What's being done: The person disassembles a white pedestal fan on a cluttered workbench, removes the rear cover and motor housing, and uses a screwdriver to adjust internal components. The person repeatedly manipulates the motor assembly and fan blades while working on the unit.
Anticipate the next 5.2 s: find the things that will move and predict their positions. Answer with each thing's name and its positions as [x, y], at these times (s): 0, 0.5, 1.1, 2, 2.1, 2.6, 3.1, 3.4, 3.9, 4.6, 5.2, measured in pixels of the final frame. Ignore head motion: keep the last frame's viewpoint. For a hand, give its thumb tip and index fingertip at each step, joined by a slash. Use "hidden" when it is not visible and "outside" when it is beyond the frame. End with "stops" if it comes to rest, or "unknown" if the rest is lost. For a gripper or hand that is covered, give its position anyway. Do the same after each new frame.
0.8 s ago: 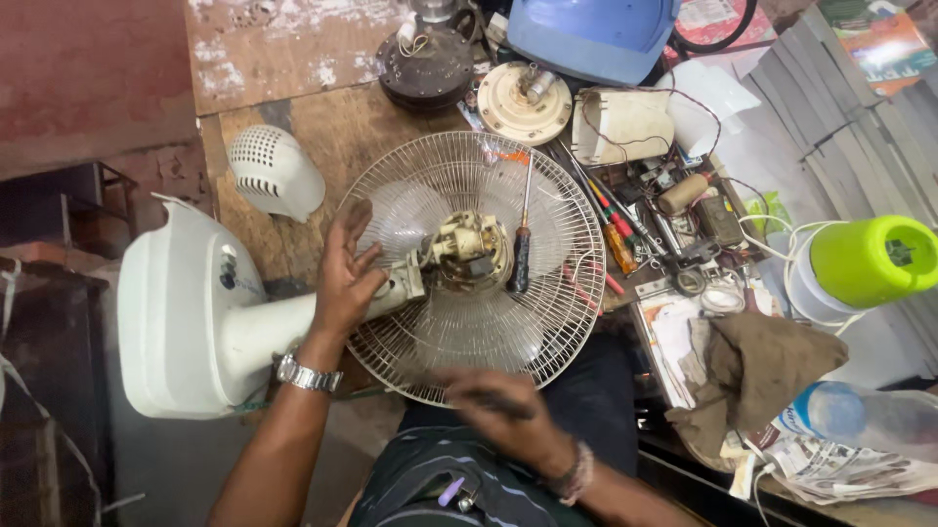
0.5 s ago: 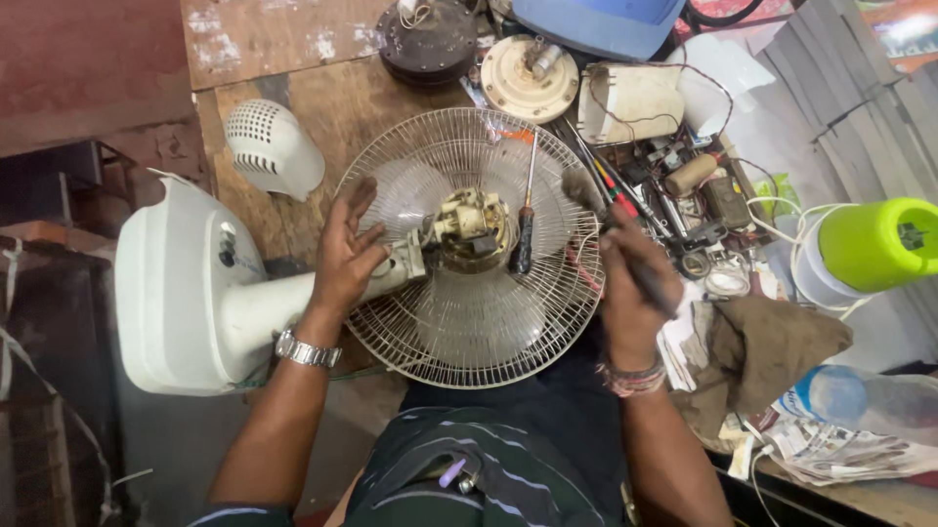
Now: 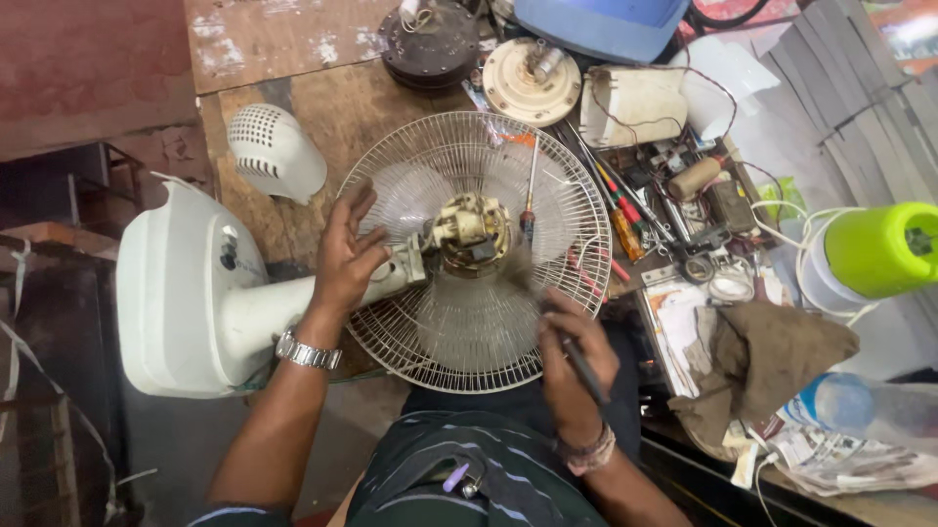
dark-handled cleaning brush: [560, 331] [590, 302] [571, 254] [585, 182] [539, 219] [511, 191] [426, 114] [396, 151] [434, 101] [425, 157] [523, 103]
left hand: [384, 250]/[363, 184] [388, 246]/[367, 181] [388, 242]/[370, 184] [389, 224]/[375, 196] [389, 226]/[366, 182] [392, 228]/[368, 181] [377, 225]/[358, 179] [359, 210]/[335, 176] [341, 202]/[327, 176] [342, 213]/[295, 186] [367, 209]/[329, 179]
right hand: [536, 333]/[540, 324] [575, 313]/[572, 309] [586, 249]/[580, 243] [552, 186]/[556, 164] [527, 207]/[527, 189] [485, 201]/[476, 186] [418, 145]/[424, 130] [406, 167]/[407, 150] [415, 120]/[412, 106] [431, 154]/[431, 108] [516, 118]/[519, 105]

